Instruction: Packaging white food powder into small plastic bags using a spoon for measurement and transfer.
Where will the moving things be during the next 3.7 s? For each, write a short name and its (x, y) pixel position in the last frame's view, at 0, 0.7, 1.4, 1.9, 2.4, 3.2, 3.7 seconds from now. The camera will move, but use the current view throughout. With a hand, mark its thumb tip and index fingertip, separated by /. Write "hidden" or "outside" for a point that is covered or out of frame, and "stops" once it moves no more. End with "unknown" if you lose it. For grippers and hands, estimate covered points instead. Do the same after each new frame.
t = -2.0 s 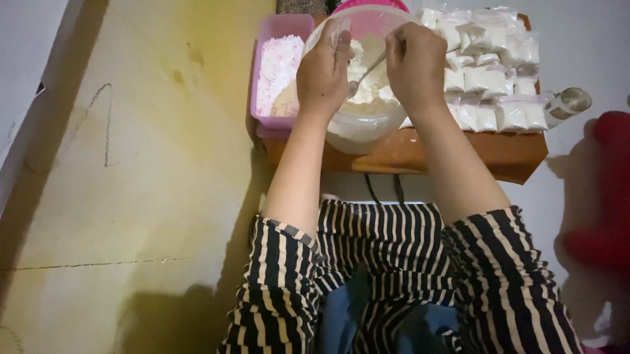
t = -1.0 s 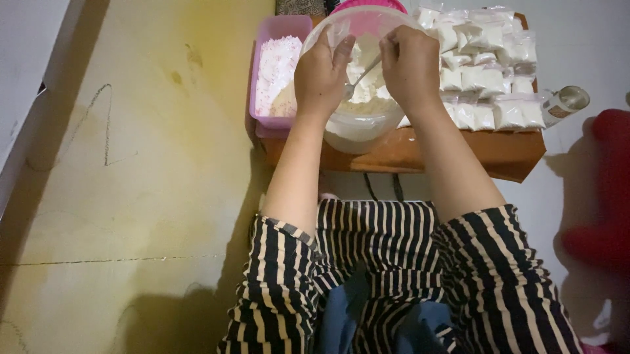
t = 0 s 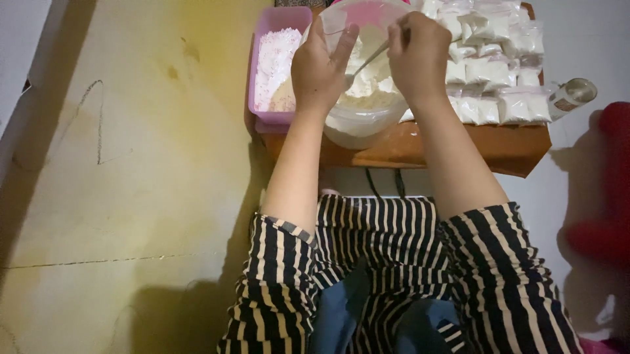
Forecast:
long metal spoon: (373, 56) (392, 38) (428, 6) (392, 22) (418, 6) (367, 63) (374, 52)
small clear plastic bag: (335, 29) (340, 31) (361, 46) (356, 48) (349, 36) (348, 36) (340, 33)
left hand: (354, 30)/(341, 16) (358, 32)/(340, 30) (375, 56)/(353, 44) (375, 55)/(352, 47) (361, 37)/(347, 37) (365, 45)/(337, 22) (358, 35)/(340, 32)
right hand: (395, 27)/(395, 31) (429, 3)/(427, 14) outside outside outside (381, 42)/(382, 44) (400, 25)/(399, 29)

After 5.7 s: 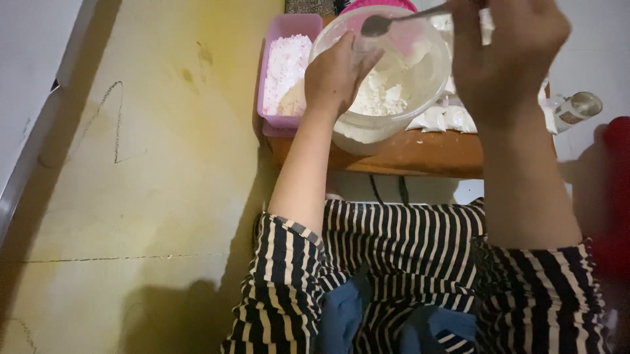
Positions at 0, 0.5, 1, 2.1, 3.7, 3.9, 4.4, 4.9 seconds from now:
long metal spoon: hidden (383, 57) (377, 73) (401, 49) (414, 3) (417, 31) (378, 71) (375, 76)
small clear plastic bag: (363, 47) (354, 41) (356, 42) (357, 46) (362, 49) (358, 45) (350, 43) (351, 45)
left hand: (381, 51)/(356, 51) (368, 44)/(350, 35) (376, 47)/(352, 46) (380, 52)/(353, 39) (374, 52)/(355, 59) (365, 48)/(353, 45) (370, 47)/(349, 36) (370, 48)/(353, 42)

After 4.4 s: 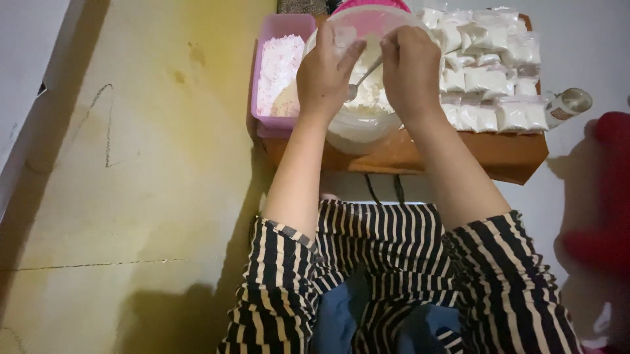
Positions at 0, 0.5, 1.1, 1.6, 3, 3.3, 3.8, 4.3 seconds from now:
long metal spoon: (372, 68) (370, 73) (389, 55) (401, 59) (439, 31) (424, 20) (423, 16) (420, 12)
small clear plastic bag: (344, 40) (344, 42) (344, 44) (347, 46) (360, 52) (365, 56) (358, 58) (353, 48)
left hand: (363, 45)/(343, 34) (363, 45)/(347, 40) (369, 48)/(344, 36) (371, 48)/(344, 40) (381, 59)/(350, 50) (385, 69)/(354, 54) (383, 66)/(353, 55) (365, 50)/(351, 53)
right hand: (389, 44)/(387, 48) (384, 50)/(385, 52) (423, 23)/(421, 26) (434, 20)/(434, 26) outside/(499, 4) outside unknown

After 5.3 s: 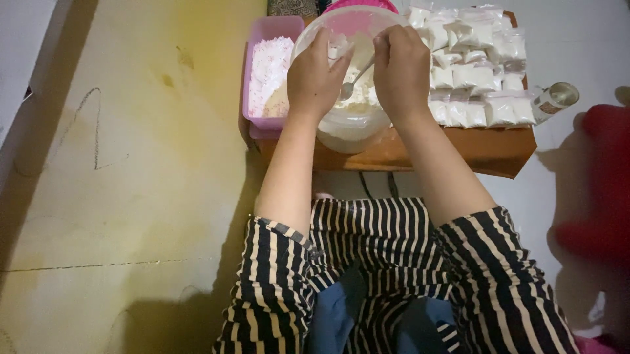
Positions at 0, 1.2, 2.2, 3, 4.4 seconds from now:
long metal spoon: (365, 69) (364, 71) (368, 77) (369, 71) (435, 60)
left hand: (349, 52)/(334, 40) (366, 56)/(336, 48) (363, 58)/(337, 48) (365, 59)/(340, 55) (370, 59)/(343, 47)
right hand: (379, 42)/(380, 43) (381, 41)/(381, 44) (381, 43)/(381, 46) (392, 36)/(388, 39) (492, 28)/(484, 30)

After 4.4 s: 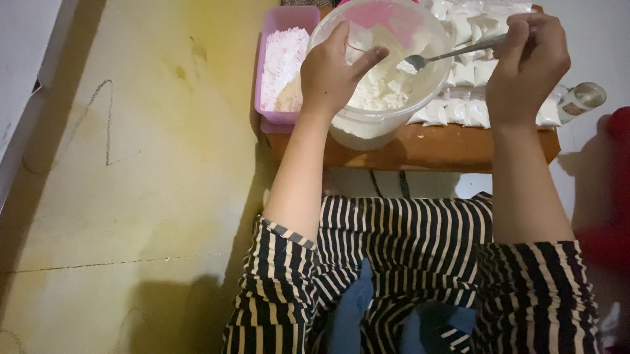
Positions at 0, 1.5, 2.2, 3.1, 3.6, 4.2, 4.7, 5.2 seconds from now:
long metal spoon: (456, 53) (397, 32) (408, 69) (406, 75) (453, 27) (412, 15) (393, 19) (442, 47)
left hand: (388, 51)/(359, 37) (391, 56)/(363, 41) (384, 47)/(352, 29) (389, 50)/(354, 12) (388, 56)/(360, 24) (393, 69)/(361, 13) (384, 55)/(356, 15) (375, 45)/(361, 34)
right hand: (521, 20)/(512, 22) (435, 0)/(434, 2) (437, 25)/(436, 28) (439, 32)/(437, 36) outside outside outside (486, 9)/(493, 17)

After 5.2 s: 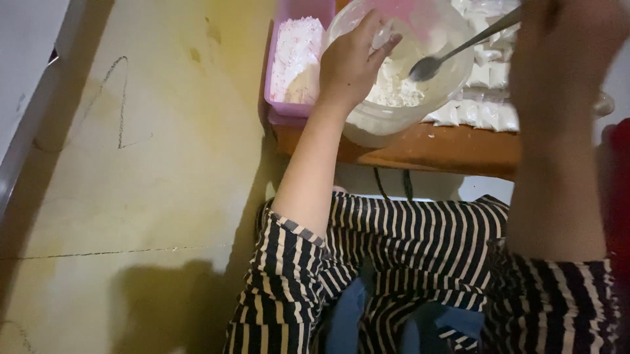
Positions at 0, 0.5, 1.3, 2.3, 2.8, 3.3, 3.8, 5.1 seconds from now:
long metal spoon: (471, 42) (415, 78) (447, 68) (493, 25) (491, 18) (488, 7) (422, 83) hidden
left hand: (399, 36)/(384, 24) (409, 47)/(386, 12) (410, 48)/(386, 11) (414, 55)/(386, 28) (412, 62)/(385, 23) (407, 51)/(378, 20) (403, 51)/(375, 17) (398, 59)/(394, 8)
right hand: (521, 4)/(528, 13) (438, 44)/(438, 45) (505, 27)/(501, 32) outside unknown

